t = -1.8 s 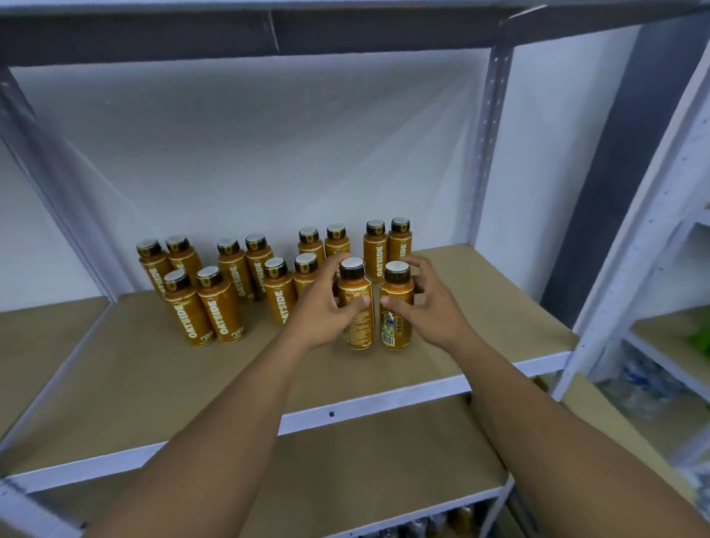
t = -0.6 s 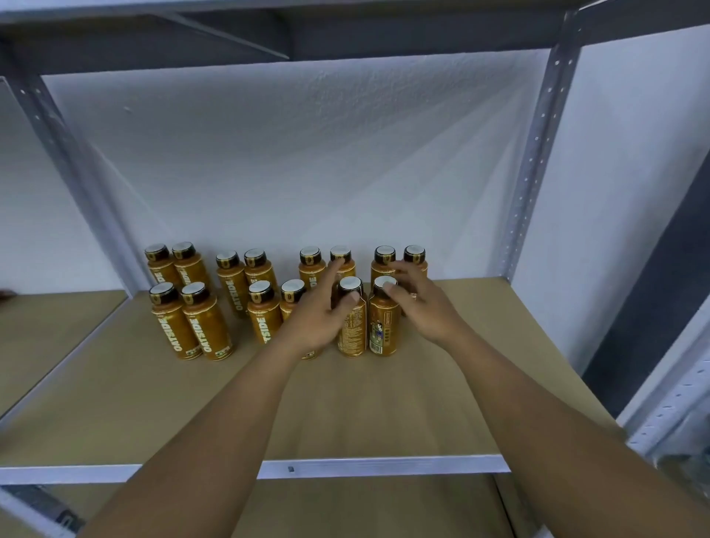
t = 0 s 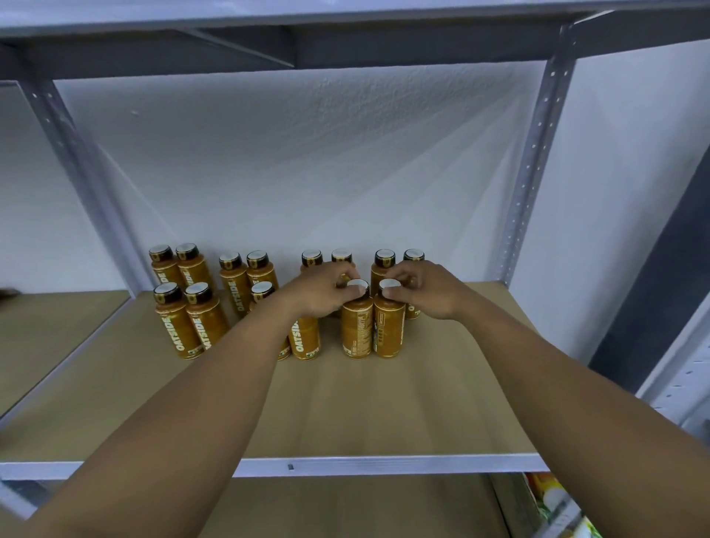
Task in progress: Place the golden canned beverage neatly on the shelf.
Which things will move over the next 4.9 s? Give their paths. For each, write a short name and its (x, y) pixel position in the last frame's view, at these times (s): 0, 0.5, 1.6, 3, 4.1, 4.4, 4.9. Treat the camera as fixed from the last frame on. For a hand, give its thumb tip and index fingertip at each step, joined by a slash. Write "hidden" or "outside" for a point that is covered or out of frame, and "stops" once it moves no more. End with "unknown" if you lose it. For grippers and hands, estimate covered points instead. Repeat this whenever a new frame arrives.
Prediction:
left hand: (365, 286)/(360, 280) (363, 275)/(365, 261) (373, 288)/(364, 275) (363, 303)/(353, 262) outside/(268, 537) outside outside
right hand: (383, 290)/(384, 280) (392, 276)/(388, 262) (391, 291)/(383, 276) (393, 300)/(399, 266) outside outside outside

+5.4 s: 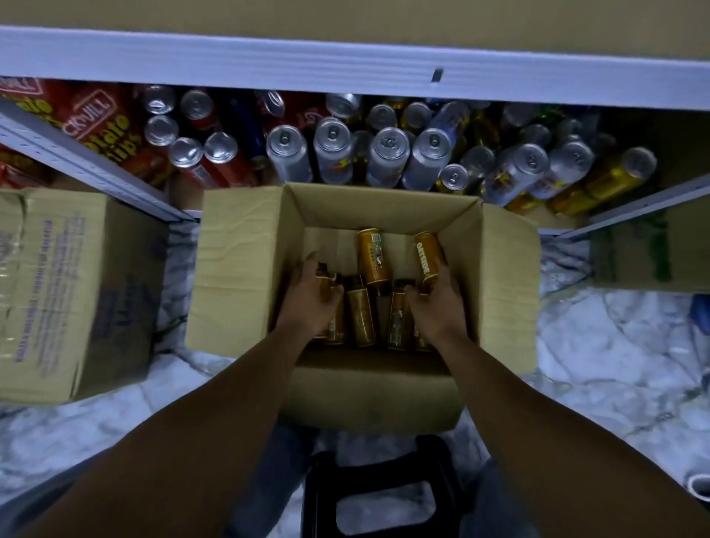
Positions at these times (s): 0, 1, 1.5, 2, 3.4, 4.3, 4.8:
golden Oatside bottle: (324, 288) (337, 256) (342, 265) (351, 268) hidden hidden hidden
golden Oatside bottle: (428, 260) (420, 255) (407, 255) (409, 255) hidden hidden hidden
left hand: (341, 286)/(318, 250) (351, 266)/(324, 224) (356, 262)/(328, 226) (366, 262)/(341, 224) unknown
right hand: (409, 284)/(439, 254) (407, 274)/(434, 244) (390, 259)/(414, 237) (395, 260)/(421, 228) unknown

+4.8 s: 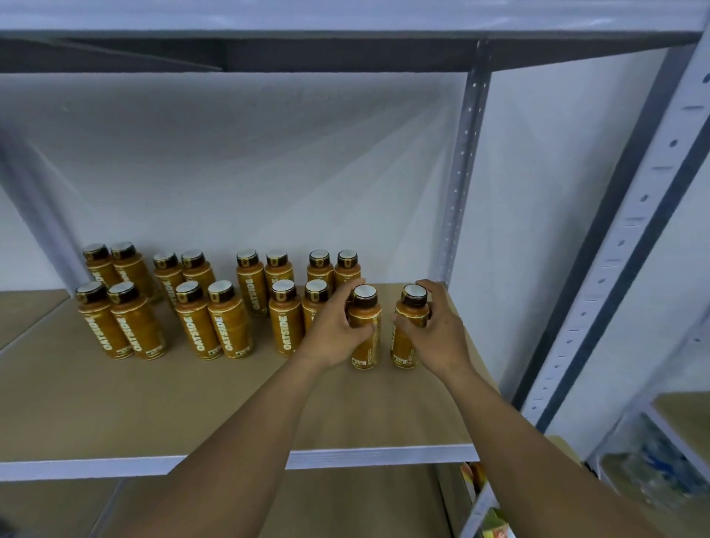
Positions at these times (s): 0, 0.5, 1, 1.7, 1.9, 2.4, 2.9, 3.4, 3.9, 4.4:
golden Oatside bottle: (364, 327) (366, 317) (366, 319) (371, 318) stops
golden Oatside bottle: (408, 326) (407, 315) (406, 317) (405, 317) (404, 320) (404, 318) (405, 319) (404, 317) stops
left hand: (373, 329)/(365, 279) (375, 317)/(367, 271) (371, 290)/(373, 267) (383, 289)/(376, 268) (378, 280)/(381, 265) (382, 286)/(385, 271) (384, 288)/(378, 279) (385, 288)/(375, 283) (344, 344)/(341, 333) (243, 441)/(240, 432)
right hand: (393, 315)/(416, 285) (394, 307)/(414, 277) (405, 279)/(409, 268) (402, 281)/(402, 272) (401, 273)/(408, 265) (397, 284)/(402, 274) (402, 284)/(399, 278) (406, 286)/(406, 288) (392, 332)/(391, 322) (283, 446)/(291, 434)

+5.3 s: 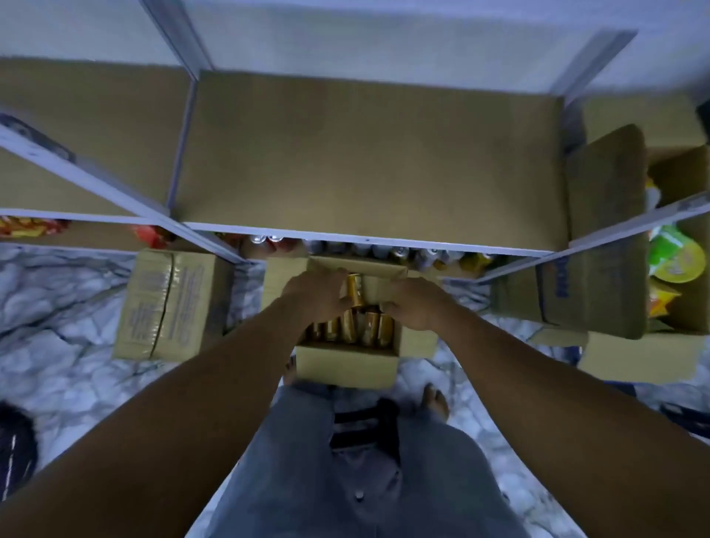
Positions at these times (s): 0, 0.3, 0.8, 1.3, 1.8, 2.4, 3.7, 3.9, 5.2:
golden Oatside bottle: (332, 328) (332, 328) (332, 328) (332, 319) (334, 318) (338, 309) (341, 314) (342, 322) hidden
left hand: (351, 300)/(345, 289) (342, 319)/(334, 299) (342, 319)/(336, 297) (343, 312)/(334, 287) (341, 319)/(335, 289) (343, 309)/(336, 278) (349, 312)/(347, 288) (351, 315)/(348, 287) unknown
right hand: (381, 303)/(392, 307) (374, 315)/(380, 300) (366, 315)/(374, 298) (369, 312)/(379, 293) (363, 318)/(375, 294) (368, 309)/(378, 289) stops

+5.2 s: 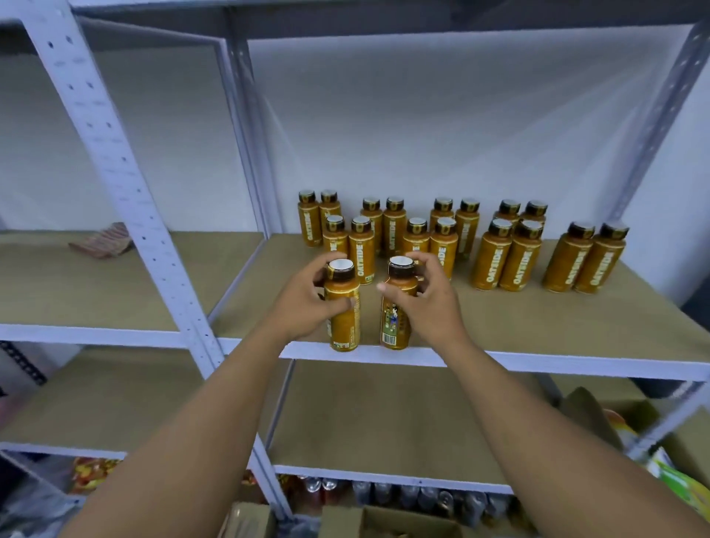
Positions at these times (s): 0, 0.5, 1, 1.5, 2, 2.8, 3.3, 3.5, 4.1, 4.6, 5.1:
golden Oatside bottle: (343, 306) (349, 289) (348, 284) stops
golden Oatside bottle: (397, 304) (388, 287) (387, 284) (388, 286) (385, 285) stops
left hand: (354, 302)/(349, 254) (353, 286)/(350, 242) (352, 260)/(345, 224) (348, 246)/(358, 238) (352, 246)/(342, 244) (353, 246)/(338, 244) (354, 246)/(339, 243) (352, 245)/(339, 243) (342, 244)/(348, 236) stops
right hand: (378, 286)/(403, 257) (369, 275)/(388, 245) (372, 258)/(395, 233) (371, 251)/(383, 244) (370, 252)/(378, 243) (372, 244)/(372, 228) (362, 253)/(380, 247) (364, 244)/(377, 238) (377, 248)/(370, 239) (366, 244)/(377, 228) (374, 250)/(368, 237)

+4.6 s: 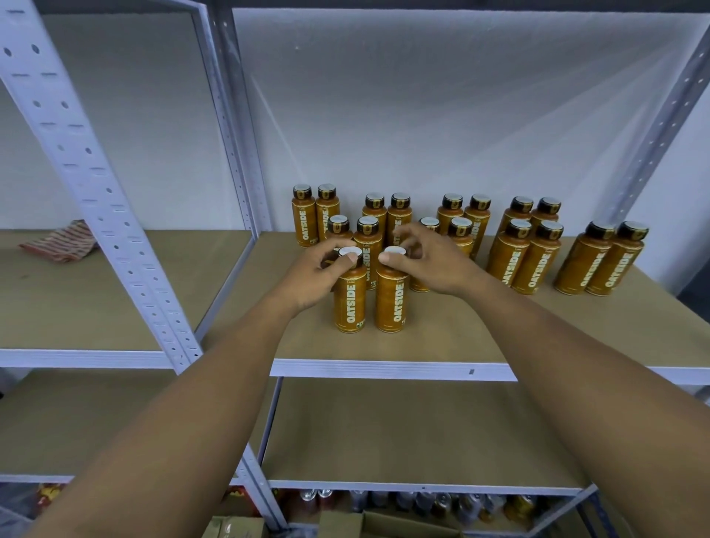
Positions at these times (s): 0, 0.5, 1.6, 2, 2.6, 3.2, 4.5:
golden Oatside bottle: hidden hidden outside outside outside outside (471, 534)
left hand: (354, 251)/(358, 241) (354, 251)/(358, 240) (355, 384)/(345, 367) (399, 490)/(388, 474) outside outside outside/(406, 509)
right hand: (382, 250)/(391, 231) (389, 257)/(381, 242) (422, 368)/(423, 362) (441, 467)/(441, 464) outside outside (456, 529)/(462, 493)

